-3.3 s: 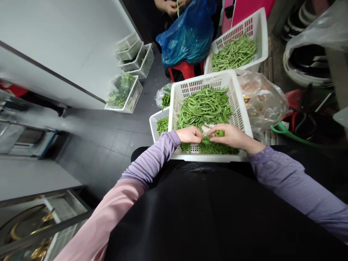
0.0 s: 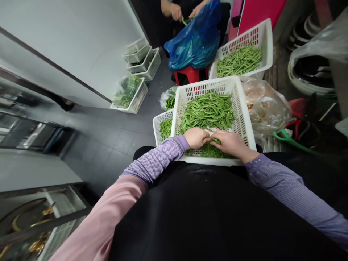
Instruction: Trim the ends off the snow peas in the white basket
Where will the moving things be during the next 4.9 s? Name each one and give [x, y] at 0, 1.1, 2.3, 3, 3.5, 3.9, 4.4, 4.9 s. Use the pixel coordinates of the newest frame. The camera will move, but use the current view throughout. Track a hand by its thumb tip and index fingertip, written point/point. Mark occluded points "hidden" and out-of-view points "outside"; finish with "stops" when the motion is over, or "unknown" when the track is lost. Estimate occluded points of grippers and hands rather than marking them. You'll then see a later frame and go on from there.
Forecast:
bunch of snow peas: [216, 141] [217, 136] [230, 133] [225, 132] [253, 121] [235, 130] [218, 137] [229, 130]
left hand: [209, 139]/[206, 142] [210, 139]/[208, 137] [205, 150]/[209, 141] [218, 132]/[213, 137] [198, 148]/[200, 144] [199, 137]/[200, 138] [209, 136]/[209, 136] [198, 140]/[200, 134]
right hand: [212, 140]/[210, 138] [210, 140]/[210, 137] [218, 129]/[223, 127] [216, 134]/[216, 132] [249, 109]/[251, 111] [227, 122]/[228, 121] [211, 138]/[209, 137] [217, 131]/[219, 130]

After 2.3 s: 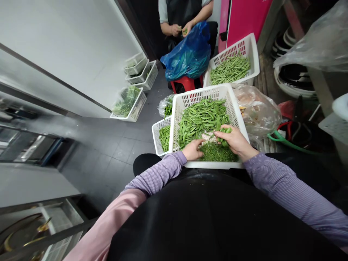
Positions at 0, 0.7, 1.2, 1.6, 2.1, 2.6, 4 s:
bunch of snow peas: [225, 136] [220, 135] [246, 124] [230, 133] [215, 141] [224, 133] [230, 133]
left hand: [204, 154]/[206, 145] [214, 135]/[210, 140] [197, 152]/[199, 149] [198, 142]/[199, 142] [206, 139]/[206, 140] [196, 144]/[198, 138] [196, 147]/[198, 146]
right hand: [213, 132]/[218, 130] [213, 138]/[213, 136] [241, 113]/[243, 115] [221, 126]/[223, 124] [208, 142]/[206, 140] [213, 134]/[215, 133] [225, 119]/[227, 123]

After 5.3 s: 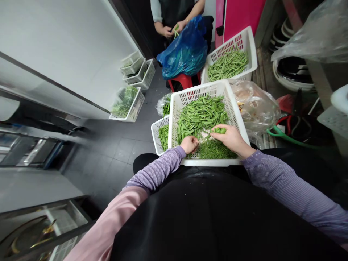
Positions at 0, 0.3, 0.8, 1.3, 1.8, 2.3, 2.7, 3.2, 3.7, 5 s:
bunch of snow peas: [220, 131] [220, 130] [214, 136] [240, 121] [221, 127] [216, 134] [216, 133] [217, 137] [219, 129] [217, 135]
left hand: [198, 144]/[200, 141] [204, 140]/[204, 143] [209, 137]/[206, 138] [196, 152]/[199, 145] [200, 140]/[199, 139] [207, 132]/[206, 133] [205, 134]/[206, 135] [207, 139]/[210, 143] [210, 130]/[209, 133] [206, 134]/[207, 134]
right hand: [210, 133]/[212, 131] [210, 132]/[211, 129] [211, 136]/[207, 133] [236, 108]/[232, 113] [214, 129]/[212, 126] [211, 135]/[209, 132] [210, 135]/[209, 132] [208, 132]/[210, 131] [210, 132]/[210, 130] [210, 136]/[209, 135]

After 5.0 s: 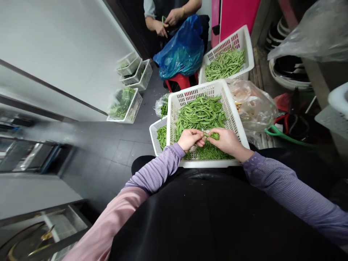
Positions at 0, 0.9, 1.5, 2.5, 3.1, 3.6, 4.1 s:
bunch of snow peas: [215, 136] [222, 129] hidden [216, 135] [219, 136] [220, 142] [220, 131]
left hand: [204, 135]/[206, 136] [203, 142]/[204, 147] [197, 150]/[202, 142] [205, 134]/[206, 134] [202, 138]/[205, 139] [207, 137]/[208, 141] [210, 132]/[210, 133]
right hand: [208, 138]/[207, 136] [213, 130]/[212, 127] unknown

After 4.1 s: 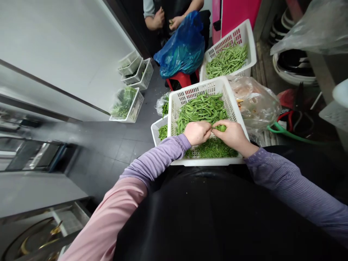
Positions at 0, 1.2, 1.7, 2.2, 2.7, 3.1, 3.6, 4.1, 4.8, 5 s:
bunch of snow peas: [221, 128] [217, 139] [221, 141] [220, 148] [219, 135] [219, 131] [241, 118] [222, 132] [216, 137] [212, 137]
left hand: [211, 130]/[211, 131] [208, 128]/[206, 128] [207, 141]/[208, 143] [187, 127]/[190, 128] [194, 141]/[192, 143] [213, 133]/[207, 137] [197, 150]/[200, 147] [198, 140]/[199, 140] [199, 131]/[197, 131] [204, 134]/[203, 135]
right hand: [212, 130]/[211, 129] [208, 133]/[210, 131] [210, 133]/[212, 133] [208, 146]/[208, 141] [210, 141]/[209, 139] [210, 139]/[209, 136] [236, 110]/[237, 110] [213, 127]/[214, 126] [213, 135]/[210, 133] [209, 137]/[207, 135]

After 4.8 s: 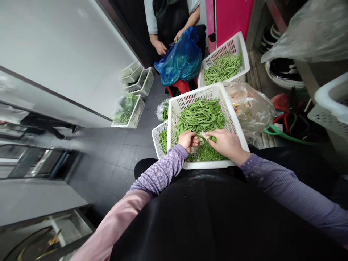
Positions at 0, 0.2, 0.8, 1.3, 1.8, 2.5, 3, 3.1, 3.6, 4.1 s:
bunch of snow peas: [213, 139] [210, 140] [224, 133] [214, 138] [223, 131] [215, 135] [213, 137] [213, 137] [221, 134] [221, 131]
green snow pea pod: [202, 138] [204, 138] [211, 134] [206, 139] hidden hidden hidden hidden hidden hidden
green snow pea pod: hidden hidden hidden hidden hidden [199, 137] [205, 136] [204, 136] [208, 132] [205, 135]
left hand: [196, 134]/[195, 134] [202, 137]/[200, 138] [200, 155]/[201, 150] [202, 143]/[197, 145] [207, 136]/[205, 141] [199, 143]/[198, 142] [201, 136]/[202, 139] [201, 136]/[202, 141] [194, 149]/[195, 150] [197, 143]/[196, 144]
right hand: [210, 138]/[207, 136] [206, 140]/[205, 138] [215, 129]/[216, 127] [211, 137]/[207, 131] [219, 122]/[220, 122] [208, 133]/[209, 131] [208, 138]/[205, 136] [208, 138]/[205, 136] [210, 132]/[212, 127] [213, 132]/[211, 129]

